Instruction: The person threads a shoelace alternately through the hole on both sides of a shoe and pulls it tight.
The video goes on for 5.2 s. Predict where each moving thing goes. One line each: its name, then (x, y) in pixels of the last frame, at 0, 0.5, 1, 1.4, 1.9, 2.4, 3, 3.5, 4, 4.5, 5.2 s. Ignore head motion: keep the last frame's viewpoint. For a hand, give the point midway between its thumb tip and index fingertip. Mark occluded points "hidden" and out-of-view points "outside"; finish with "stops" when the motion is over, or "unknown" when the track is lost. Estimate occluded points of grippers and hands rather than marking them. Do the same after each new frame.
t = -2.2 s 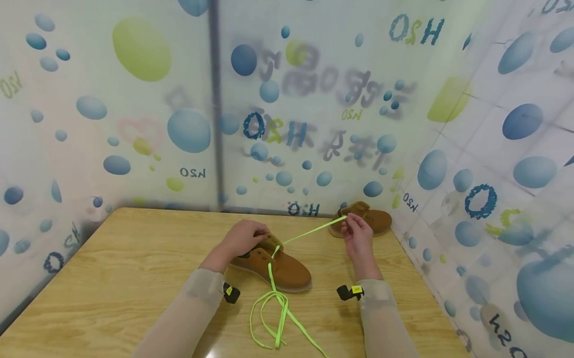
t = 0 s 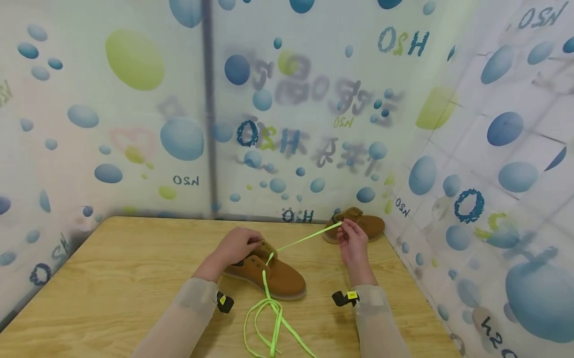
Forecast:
neon green shoelace: (270, 259) (271, 258) (270, 257) (270, 258) (270, 258) (270, 258) (269, 258) (270, 258) (269, 259) (265, 263) (263, 268)
left hand: (258, 245) (258, 245) (258, 245) (258, 245) (259, 244) (258, 238) (253, 261) stops
right hand: (339, 221) (340, 220) (338, 220) (336, 220) (332, 218) (329, 219) (318, 220) (303, 227) (279, 242) (264, 258) (260, 268)

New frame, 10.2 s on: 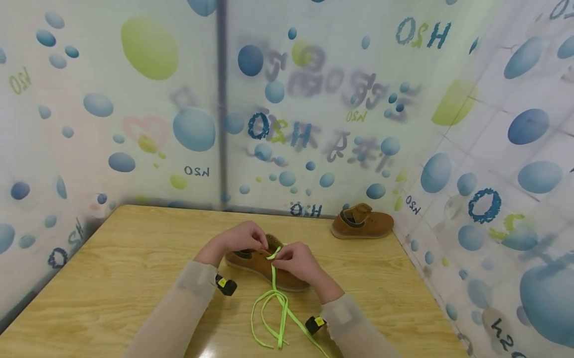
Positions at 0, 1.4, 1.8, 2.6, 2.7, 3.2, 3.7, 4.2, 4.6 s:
left hand: (260, 248) (245, 223) (239, 216) (235, 210) (235, 209) (232, 209) (237, 223) (237, 223) (253, 233)

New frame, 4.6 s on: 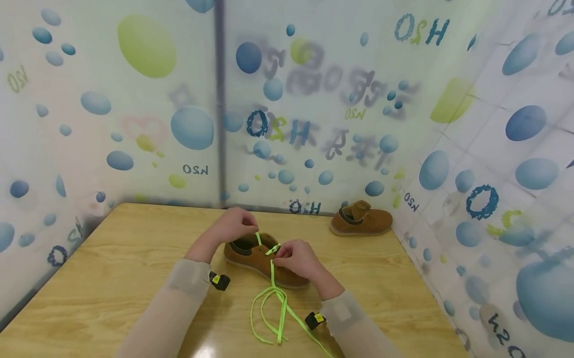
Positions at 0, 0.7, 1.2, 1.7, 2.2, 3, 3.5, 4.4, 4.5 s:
neon green shoelace: (272, 252) (272, 252) (272, 261) (273, 263) (273, 263) (278, 260) stops
left hand: (252, 231) (254, 252) (253, 251) (253, 251) (252, 252) (252, 252) (254, 249) (266, 239) (266, 239)
right hand: (270, 262) (297, 303) (307, 332) (307, 324) (314, 295) (349, 259) (353, 241) (301, 223) (296, 226)

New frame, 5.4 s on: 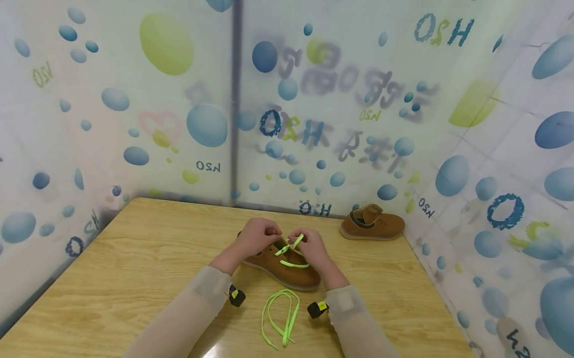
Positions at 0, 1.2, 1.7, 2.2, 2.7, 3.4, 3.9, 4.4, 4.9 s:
right hand: (284, 240) (282, 240) (282, 240) (280, 238) (280, 239) (280, 240) (289, 243) (297, 252) (294, 255)

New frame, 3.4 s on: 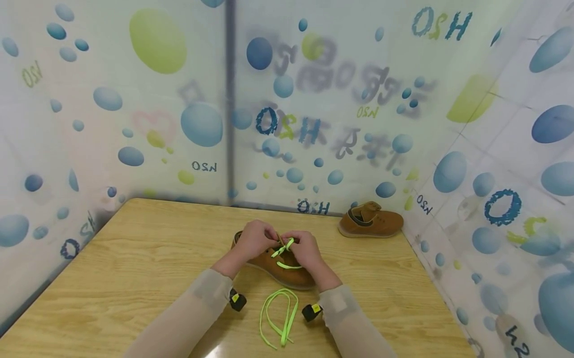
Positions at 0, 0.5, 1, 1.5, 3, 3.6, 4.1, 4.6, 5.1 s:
left hand: (274, 243) (271, 241) (271, 240) (268, 236) (253, 216) (251, 214) (247, 209) (230, 194) (217, 186)
right hand: (278, 239) (287, 242) (295, 251) (292, 255) (281, 246) stops

